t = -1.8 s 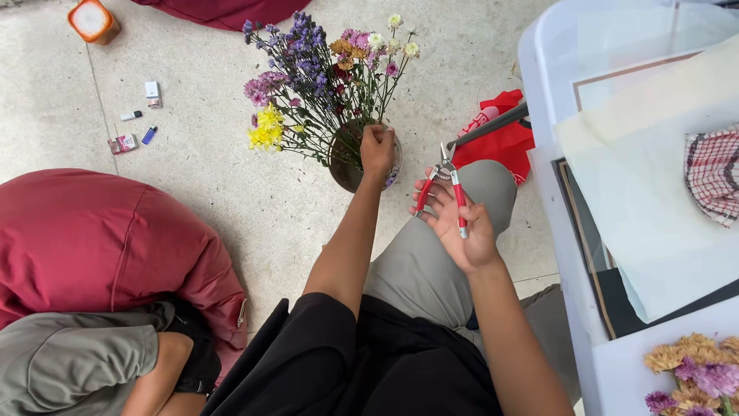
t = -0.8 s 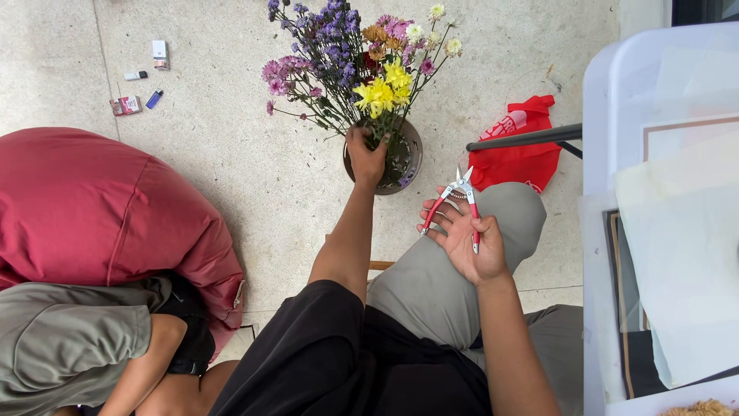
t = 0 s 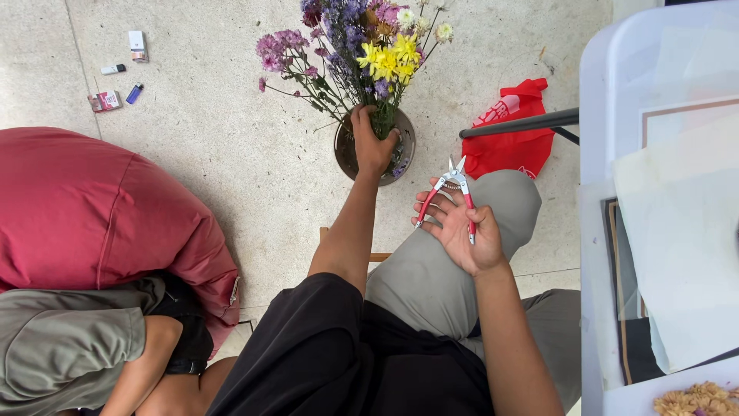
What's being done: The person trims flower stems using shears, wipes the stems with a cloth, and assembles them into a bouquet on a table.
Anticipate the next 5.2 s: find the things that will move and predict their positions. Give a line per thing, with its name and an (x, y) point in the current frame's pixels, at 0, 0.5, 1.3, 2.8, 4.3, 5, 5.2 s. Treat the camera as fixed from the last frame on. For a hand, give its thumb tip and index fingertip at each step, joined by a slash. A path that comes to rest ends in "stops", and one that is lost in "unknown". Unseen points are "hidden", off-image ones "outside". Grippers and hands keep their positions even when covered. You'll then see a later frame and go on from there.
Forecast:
red-handled pruning shears: (450, 194) (452, 194) (453, 194) (467, 204) (388, 193) stops
pink chrysanthemum stem: (303, 75) (303, 75) (302, 90) (348, 124) (70, 223) (75, 222) (81, 224)
left hand: (394, 127)/(375, 106) (370, 121)/(345, 108) (341, 119)/(327, 120) (369, 128)/(362, 124) outside/(73, 173) (12, 200)/(101, 177) (25, 203)/(106, 177)
right hand: (471, 214)/(433, 178) (473, 215)/(436, 179) (470, 216)/(435, 180) (489, 226)/(452, 188) (396, 195)/(388, 208) stops

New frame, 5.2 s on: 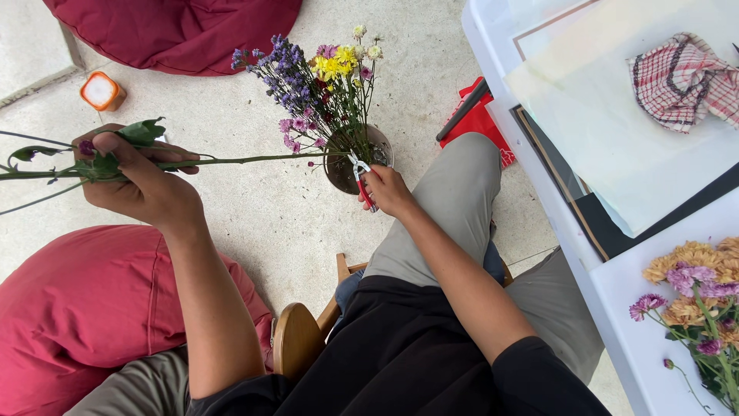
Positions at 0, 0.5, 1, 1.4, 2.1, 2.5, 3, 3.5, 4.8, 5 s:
red-handled pruning shears: (361, 178) (366, 172) (368, 159) (357, 176) (589, 116) stops
red and white checked cloth: (680, 82) (680, 82) (680, 82) (680, 82) (680, 82) (676, 88) (428, 166) (349, 204) (422, 213) (421, 205)
pink chrysanthemum stem: (127, 168) (143, 164) (156, 160) (161, 160) (223, 159) (215, 172) (160, 161) (97, 183) (133, 69) (232, 65)
left hand: (97, 141)/(139, 144) (122, 137)/(154, 139) (132, 133)/(170, 141) (138, 132)/(166, 141) (168, 134)/(202, 162) (156, 148)/(191, 172) (110, 132)/(136, 140) (35, 163)/(105, 181) (267, 123)/(269, 123) (333, 154)/(334, 150)
right hand: (367, 174)/(361, 185) (370, 179)/(375, 189) (374, 165)/(361, 159) (363, 181)/(370, 197) (569, 134)/(617, 102) (653, 110)/(705, 86) (440, 189)/(442, 162) (364, 213)/(338, 191) (415, 206)/(417, 216) (423, 198)/(418, 201)

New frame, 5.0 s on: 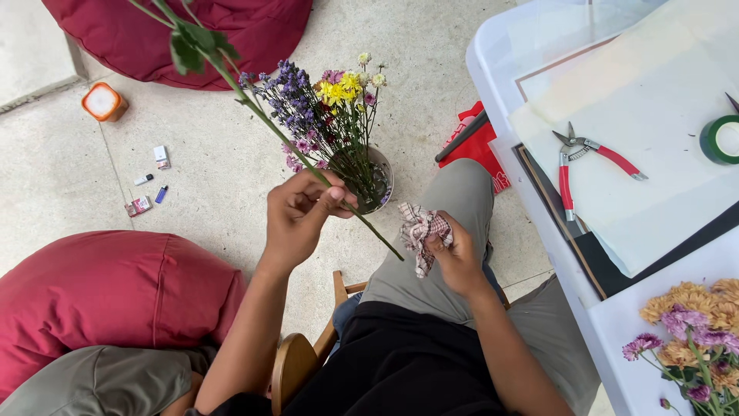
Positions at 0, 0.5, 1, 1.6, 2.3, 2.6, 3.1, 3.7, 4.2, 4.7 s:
red and white checked cloth: (424, 233) (405, 262) (584, 201) (701, 139) stops
pink chrysanthemum stem: (248, 102) (229, 87) (192, 78) (505, 60) (672, 338) (635, 389) outside outside (670, 401) (671, 410)
pink chrysanthemum stem with buds: (693, 364) (693, 364) (693, 364) (693, 364) (693, 364) outside outside outside outside outside
left hand: (341, 188)/(342, 183) (351, 196)/(352, 191) (326, 176)/(327, 172) (557, 255)/(557, 246) (717, 405)/(706, 407) outside outside outside outside outside
right hand: (427, 229)/(421, 231) (399, 262)/(409, 275) (605, 226)/(618, 191) (576, 308)/(577, 246) outside outside outside outside outside outside

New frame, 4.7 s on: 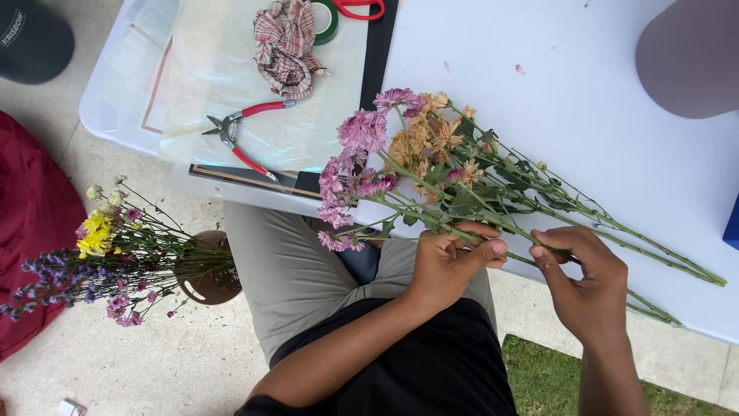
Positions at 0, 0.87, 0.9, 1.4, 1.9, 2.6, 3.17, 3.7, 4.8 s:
pink chrysanthemum stem: (462, 235) (460, 218) (461, 218) (464, 221) (463, 213) (457, 200) (478, 203) (496, 187) (518, 166)
pink chrysanthemum stem with buds: (491, 216) (478, 206) (478, 206) (475, 212) (471, 210) (463, 197) (487, 197) (500, 181) (523, 158)
bunch of orange chrysanthemums: (531, 187) (531, 187) (531, 187) (531, 187) (531, 187) (557, 147) (485, 188) (497, 163) (512, 174)
left hand: (502, 246)/(501, 243) (499, 234)/(494, 245) (498, 233)/(494, 244) (498, 227)/(503, 225) (508, 223)/(501, 218) (514, 213)/(500, 220) (506, 212)/(504, 202) (506, 193)/(525, 187) (546, 249)/(531, 215)
right hand: (538, 249)/(537, 237) (524, 254)/(520, 243) (524, 256)/(520, 244) (515, 253)/(512, 245) (514, 240)/(514, 244) (601, 192)/(613, 184) (538, 231)/(545, 215) (553, 213)/(559, 200) (578, 205)/(579, 188)

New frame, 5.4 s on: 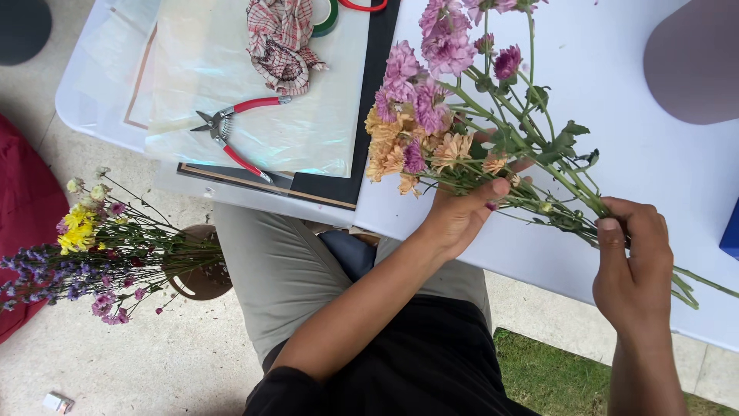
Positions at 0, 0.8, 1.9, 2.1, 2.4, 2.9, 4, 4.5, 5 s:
red-handled pruning shears: (232, 128) (232, 128) (232, 128) (232, 128) (232, 128) (232, 128) (188, 232) (200, 241) (212, 234)
pink chrysanthemum stem: (537, 156) (517, 174) (533, 188) stops
pink chrysanthemum stem with buds: (548, 144) (522, 168) (537, 175) stops
bunch of orange chrysanthemums: (508, 191) (505, 172) (499, 145) stops
yellow chrysanthemum stem: (81, 230) (81, 230) (81, 230) (81, 230) (81, 230) (81, 230) (101, 229) (161, 285) (144, 288)
left hand: (505, 187)/(499, 142) (487, 166)/(486, 146) (466, 252)/(458, 229) (455, 261)/(448, 239) (378, 260)/(377, 244) (220, 279)/(236, 261) (150, 240)/(143, 249) (194, 271)/(182, 266) (172, 273)/(168, 274)
right hand: (611, 222)/(603, 203) (575, 229)/(583, 215) (548, 239)/(592, 203) (507, 257)/(561, 219) (372, 303)/(392, 273) (206, 200)/(201, 142) (167, 235)/(166, 238) (179, 242)/(179, 244) (196, 235)/(196, 238)

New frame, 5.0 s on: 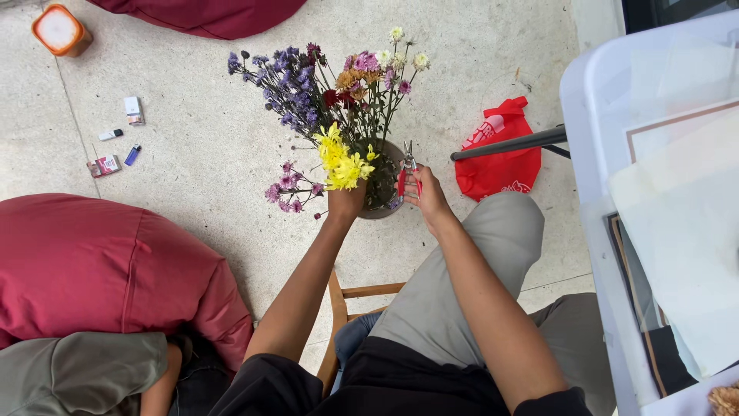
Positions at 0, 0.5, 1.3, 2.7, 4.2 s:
yellow chrysanthemum stem: (343, 162) (325, 147) (260, 165) stops
dark red chrysanthemum stem: (335, 101) (335, 101) (335, 101) (349, 126) (344, 127)
left hand: (363, 171)/(357, 165) (366, 176)/(343, 172) (381, 132)/(377, 136) (366, 141)/(358, 134) (366, 134)/(361, 142)

